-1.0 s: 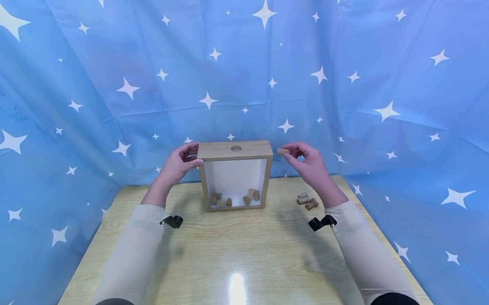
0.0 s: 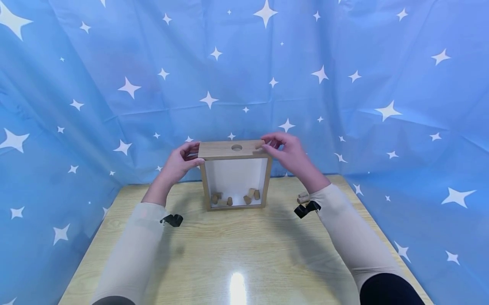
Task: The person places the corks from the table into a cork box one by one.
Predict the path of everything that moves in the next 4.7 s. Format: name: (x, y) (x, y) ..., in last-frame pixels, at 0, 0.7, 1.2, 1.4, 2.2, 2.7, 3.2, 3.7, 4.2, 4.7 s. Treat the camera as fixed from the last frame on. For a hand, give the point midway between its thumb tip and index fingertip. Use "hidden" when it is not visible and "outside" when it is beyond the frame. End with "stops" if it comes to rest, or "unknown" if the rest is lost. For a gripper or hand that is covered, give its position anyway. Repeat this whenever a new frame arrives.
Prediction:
brown cork: (260, 144) (241, 143) (239, 146) (236, 174) (234, 198) stops
right hand: (267, 143) (249, 140) (245, 143) (244, 142) (271, 143) (297, 161) (304, 178) (312, 193) (314, 204) (315, 206)

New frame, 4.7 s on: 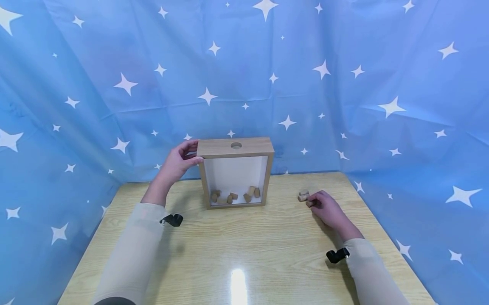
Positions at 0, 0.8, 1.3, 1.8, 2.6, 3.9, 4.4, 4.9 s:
brown cork: (310, 203) (308, 201) (301, 192) (294, 173) (284, 151) (244, 141) (238, 144) (236, 145)
right hand: (316, 204) (312, 203) (306, 192) (301, 174) (290, 151) (252, 139) (246, 141) (243, 143)

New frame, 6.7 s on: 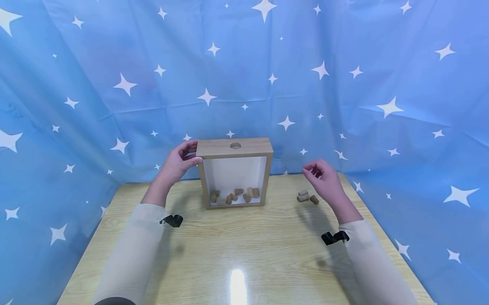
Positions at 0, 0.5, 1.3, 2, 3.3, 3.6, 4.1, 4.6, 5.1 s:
brown cork: (314, 200) (314, 200) (315, 198) (315, 199) (313, 192) (309, 189) (301, 183) (299, 170) (292, 152)
right hand: (310, 170) (318, 184) (319, 195) (318, 199) (317, 192) (312, 189) (306, 183) (306, 170) (302, 153)

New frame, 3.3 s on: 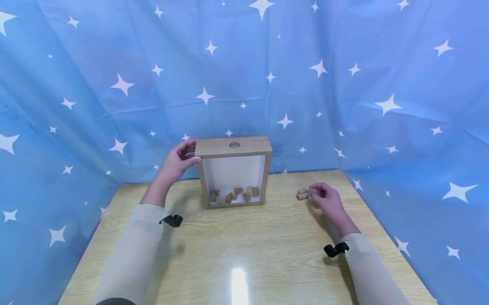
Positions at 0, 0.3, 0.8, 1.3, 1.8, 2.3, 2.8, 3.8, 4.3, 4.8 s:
brown cork: (313, 191) (309, 188) (300, 181) (298, 169) (291, 150) (273, 140) (259, 138) (236, 142) (237, 162) hidden
right hand: (316, 190) (312, 187) (305, 181) (305, 168) (301, 151) (283, 140) (269, 138) (245, 140) (241, 140) (249, 138)

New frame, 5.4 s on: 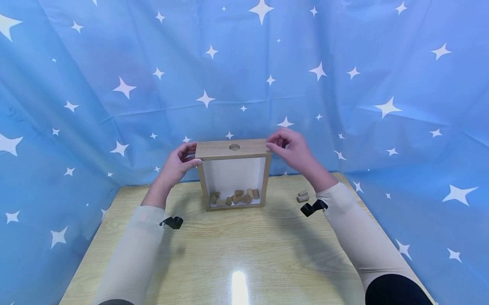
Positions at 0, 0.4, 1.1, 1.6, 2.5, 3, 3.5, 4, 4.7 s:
long pale cork: (303, 199) (303, 199) (303, 199) (302, 199) (302, 197) (302, 198) (297, 188) (295, 178) (289, 159)
short pale cork: (303, 194) (303, 194) (303, 194) (303, 194) (299, 189) (296, 185) stops
right hand: (273, 144) (292, 159) (308, 188) (308, 197) (309, 198) (309, 200) (304, 191) (301, 179) (295, 160)

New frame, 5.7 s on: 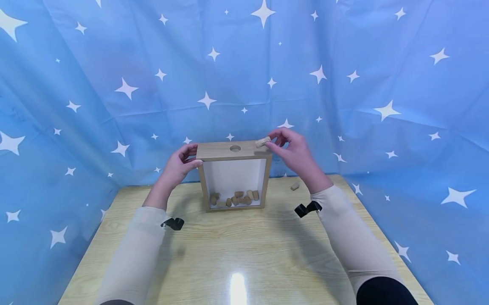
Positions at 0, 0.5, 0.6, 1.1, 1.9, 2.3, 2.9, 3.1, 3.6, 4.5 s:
long pale cork: (263, 141) (247, 140) (244, 141) (236, 146) (236, 192) hidden hidden hidden hidden hidden
right hand: (273, 141) (256, 137) (253, 138) (242, 142) (242, 144) (255, 143) (279, 149) (285, 152) (294, 170) (300, 183)

